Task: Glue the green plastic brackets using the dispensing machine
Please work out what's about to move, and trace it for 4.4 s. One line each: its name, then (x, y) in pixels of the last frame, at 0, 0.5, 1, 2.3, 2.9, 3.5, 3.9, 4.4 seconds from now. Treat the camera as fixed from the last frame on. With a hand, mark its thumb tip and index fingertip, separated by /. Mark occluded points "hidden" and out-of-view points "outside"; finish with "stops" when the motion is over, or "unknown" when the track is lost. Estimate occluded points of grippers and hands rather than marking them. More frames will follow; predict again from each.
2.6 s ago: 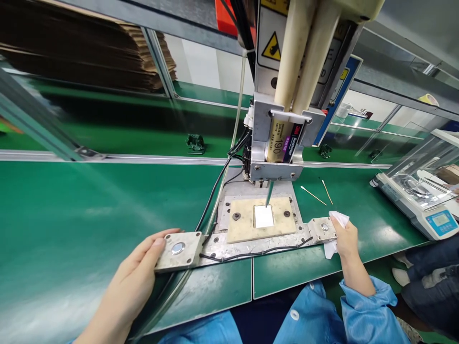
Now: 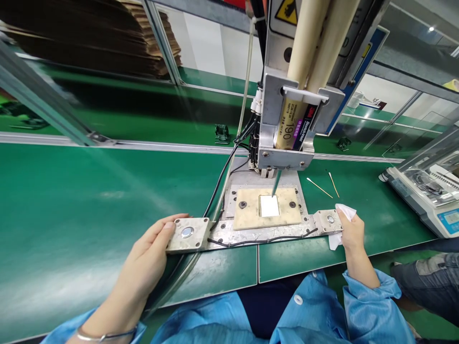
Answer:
dark green plastic bracket: (223, 133) (223, 133) (223, 133) (184, 160) (186, 168) stops

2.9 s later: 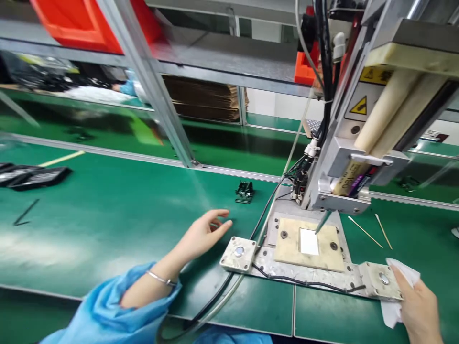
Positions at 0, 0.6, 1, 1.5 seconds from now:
left hand: (231, 221)/(228, 214) (229, 229)/(229, 226) (231, 228)/(228, 224) unknown

